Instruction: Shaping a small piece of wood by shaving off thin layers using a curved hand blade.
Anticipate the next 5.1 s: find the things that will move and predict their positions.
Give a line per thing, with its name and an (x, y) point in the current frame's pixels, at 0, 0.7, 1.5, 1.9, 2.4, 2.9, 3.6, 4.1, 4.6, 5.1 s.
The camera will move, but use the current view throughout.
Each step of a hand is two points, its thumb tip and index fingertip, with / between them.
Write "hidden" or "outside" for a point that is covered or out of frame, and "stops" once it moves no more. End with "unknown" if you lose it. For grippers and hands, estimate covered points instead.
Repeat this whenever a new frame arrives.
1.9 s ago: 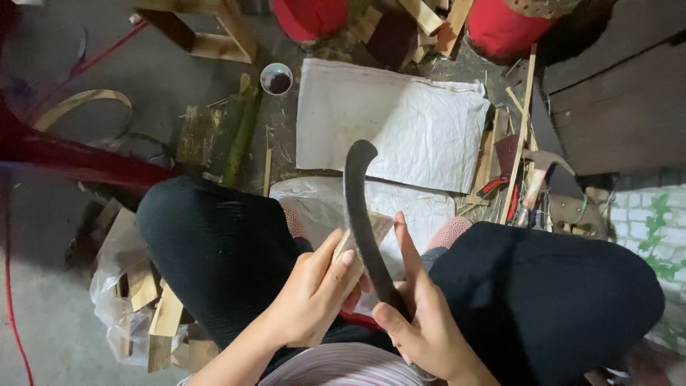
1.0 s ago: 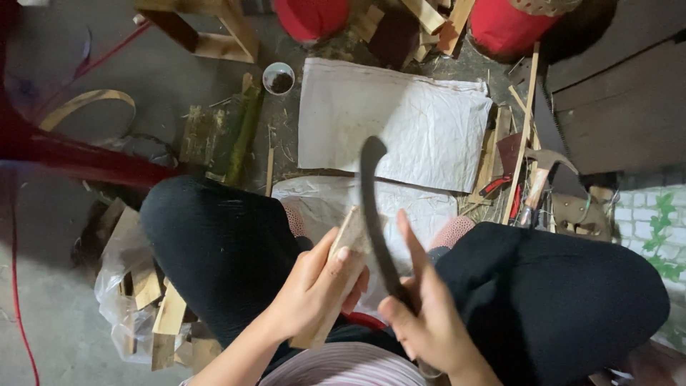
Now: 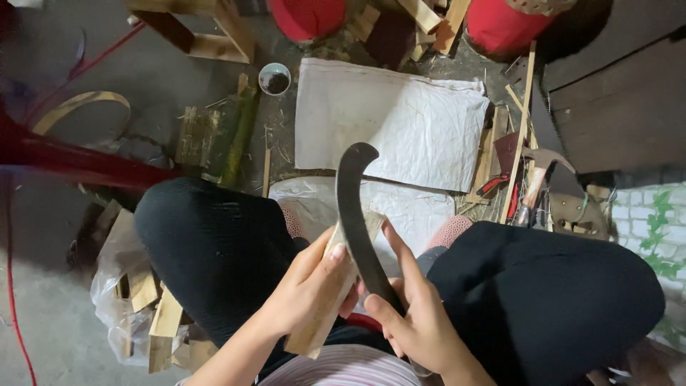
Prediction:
curved dark hand blade: (362, 252) (411, 232) (347, 246) (340, 250) (344, 256) (348, 255) (358, 255) (360, 258) (361, 256) (357, 252)
small flat wood piece: (333, 283) (320, 272) (294, 229) (291, 231) (292, 233) (296, 231) (305, 228) stops
left hand: (345, 247)/(364, 255) (326, 243)/(353, 236) (330, 221)/(304, 196) (324, 224)/(302, 200) (321, 227)/(301, 199) (327, 227)/(307, 202) (335, 226)/(315, 191) (338, 229)/(314, 191) (339, 227)/(317, 186) (337, 223)/(319, 193)
right hand: (368, 295)/(391, 224) (410, 266)/(430, 209) (349, 290)/(354, 242) (342, 294)/(348, 238) (384, 255)/(390, 208) (410, 231)/(360, 250) (458, 229)/(367, 215) (399, 214)/(392, 213) (368, 235)/(368, 231) (366, 270)/(375, 251)

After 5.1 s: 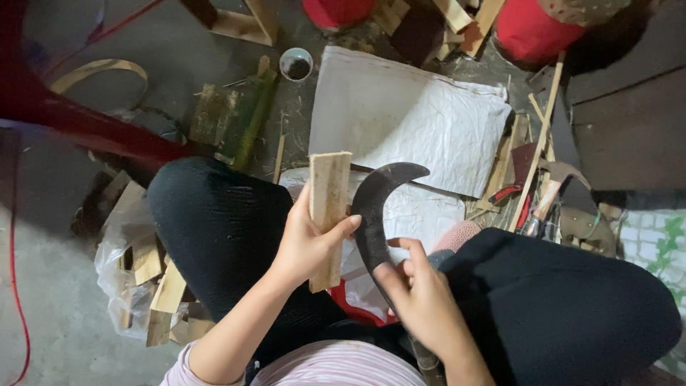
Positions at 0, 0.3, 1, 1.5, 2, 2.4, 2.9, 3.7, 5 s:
curved dark hand blade: (373, 249) (373, 250) (429, 254) (375, 226) (374, 244) (420, 237) (364, 253) (420, 274) (400, 262)
small flat wood piece: (328, 221) (326, 221) (338, 226) (351, 237) (349, 252) (315, 265) (335, 261) (344, 265) (356, 301)
left hand: (357, 217)/(341, 185) (356, 214)/(343, 178) (327, 181)/(377, 208) (363, 207)/(401, 218) (355, 228)/(394, 248) (300, 255)/(361, 225) (337, 233)/(384, 254) (343, 237)/(391, 262) (369, 236)/(371, 326)
right hand: (381, 268)/(390, 249) (351, 283)/(401, 221) (421, 259)/(438, 191) (380, 275)/(419, 194) (375, 290)/(408, 207) (420, 239)/(410, 212) (375, 309)/(396, 217) (427, 318)/(426, 226) (403, 311)/(417, 221)

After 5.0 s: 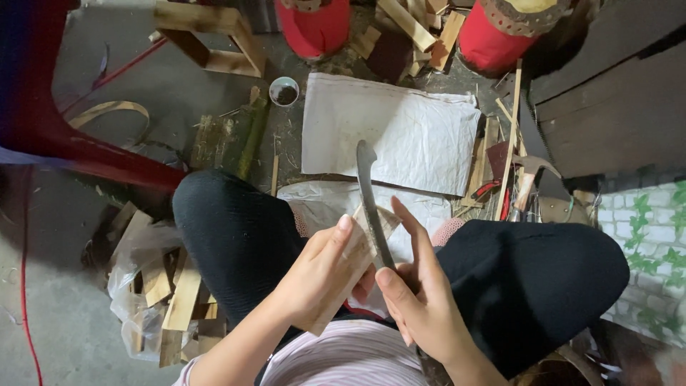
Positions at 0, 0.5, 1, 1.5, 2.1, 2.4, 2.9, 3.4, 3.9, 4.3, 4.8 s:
curved dark hand blade: (377, 236) (421, 223) (411, 233) (372, 246) (427, 224) (369, 239) (392, 228) (365, 242) (355, 244) (393, 230) (417, 216)
small flat wood piece: (345, 271) (324, 256) (334, 243) (345, 256) (319, 253) (332, 251) (326, 264) (333, 263) (325, 270) (324, 257) (321, 254)
left hand: (350, 216)/(361, 294) (323, 209)/(347, 260) (345, 243)/(357, 213) (345, 237)/(354, 269) (313, 229)/(338, 262) (338, 215)/(343, 260) (324, 229)/(338, 290) (336, 212)/(353, 264) (331, 219)/(343, 276) (325, 210)/(342, 269) (319, 212)/(339, 272)
right hand: (381, 270)/(390, 204) (430, 248)/(425, 199) (422, 272)/(411, 206) (385, 302)/(408, 217) (427, 238)/(419, 203) (377, 278)/(388, 210) (389, 247)/(401, 199) (368, 281)/(391, 208) (356, 273)/(375, 212) (397, 258)/(405, 203) (418, 226)/(415, 194)

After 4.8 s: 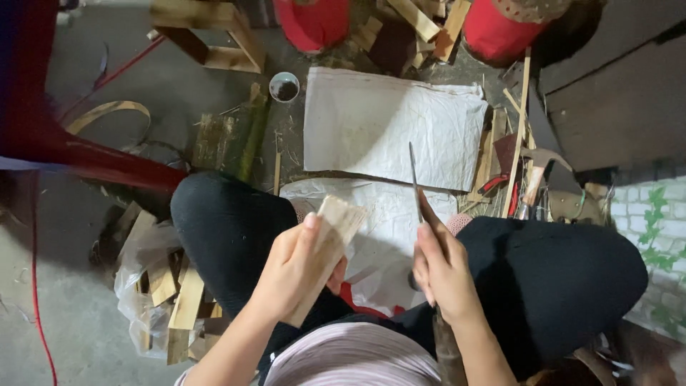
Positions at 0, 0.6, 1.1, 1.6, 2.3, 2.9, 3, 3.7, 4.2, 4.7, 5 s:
curved dark hand blade: (420, 217) (374, 239) (383, 243) (403, 231) (381, 244) (432, 226) (403, 238) (364, 251) (442, 221) (439, 234) (406, 237)
small flat wood piece: (319, 259) (348, 253) (351, 250) (341, 254) (338, 270) (312, 268) (318, 265) (312, 266) (301, 260) (330, 230) (331, 234)
left hand: (317, 216)/(339, 277) (344, 227)/(363, 272) (348, 233)/(349, 264) (336, 231)/(359, 263) (341, 215)/(358, 278) (322, 212)/(348, 264) (327, 210)/(347, 264) (334, 210)/(339, 269) (312, 212)/(323, 274) (368, 238)/(357, 209) (373, 239)/(358, 200)
right hand: (421, 228)/(418, 194) (389, 276)/(387, 210) (395, 281)/(398, 217) (410, 255)/(393, 208) (385, 281)/(393, 215) (433, 241)/(433, 198) (408, 270)/(417, 210) (363, 286)/(379, 222) (440, 231)/(434, 198) (446, 262)/(431, 210) (420, 277)/(398, 219)

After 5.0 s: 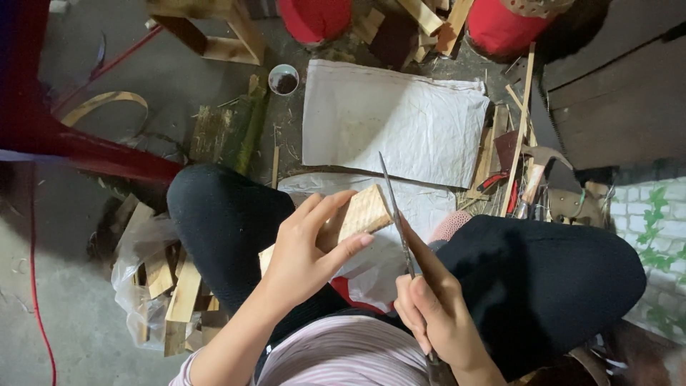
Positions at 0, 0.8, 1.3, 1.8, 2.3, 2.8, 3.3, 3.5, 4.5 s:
curved dark hand blade: (403, 238) (376, 242) (370, 232) (451, 210) (361, 256) (383, 239) (393, 244) (371, 248) (462, 229)
small flat wood piece: (327, 233) (338, 234) (315, 228) (303, 232) (293, 239) (302, 241) (323, 237) (335, 246) (321, 250)
left hand: (369, 238)/(355, 199) (362, 230)/(370, 210) (352, 225)/(348, 192) (343, 234)/(337, 200) (329, 245)/(322, 218) (335, 252)/(331, 213) (336, 228)/(350, 245) (344, 236)/(354, 245) (334, 232)/(322, 253)
right hand: (416, 279)/(395, 218) (381, 289)/(396, 219) (373, 272)/(385, 208) (449, 234)/(453, 187) (366, 308)/(386, 232) (383, 274)/(395, 213) (394, 294)/(417, 216) (375, 300)/(408, 219) (453, 252)/(460, 201)

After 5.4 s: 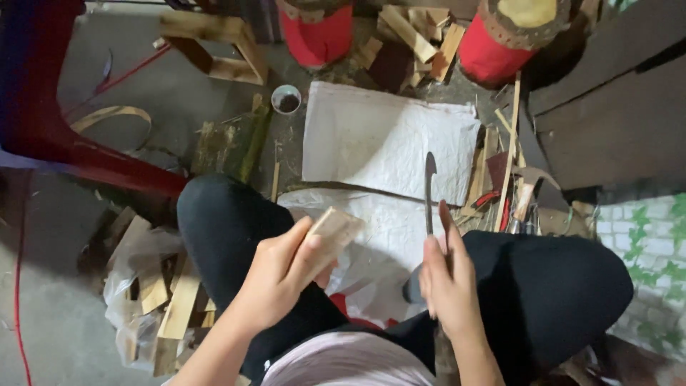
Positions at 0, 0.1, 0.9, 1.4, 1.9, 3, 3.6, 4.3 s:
curved dark hand blade: (430, 223) (398, 243) (375, 249) (374, 249) (449, 220) (404, 236) (396, 246) (390, 240)
small flat wood piece: (314, 252) (321, 244) (340, 262) (340, 259) (320, 266) (312, 247) (341, 259) (343, 245)
left hand: (323, 233)/(322, 260) (331, 227)/(328, 249) (355, 239)/(346, 260) (356, 239)/(346, 260) (329, 247)/(331, 271) (319, 228)/(316, 253) (349, 254)/(347, 259) (352, 236)/(353, 250)
right hand: (426, 245)/(434, 208) (402, 276)/(412, 215) (377, 287)/(401, 219) (375, 288)/(400, 219) (437, 230)/(438, 245) (409, 249)/(404, 210) (401, 292)/(398, 238) (394, 281)/(403, 218)

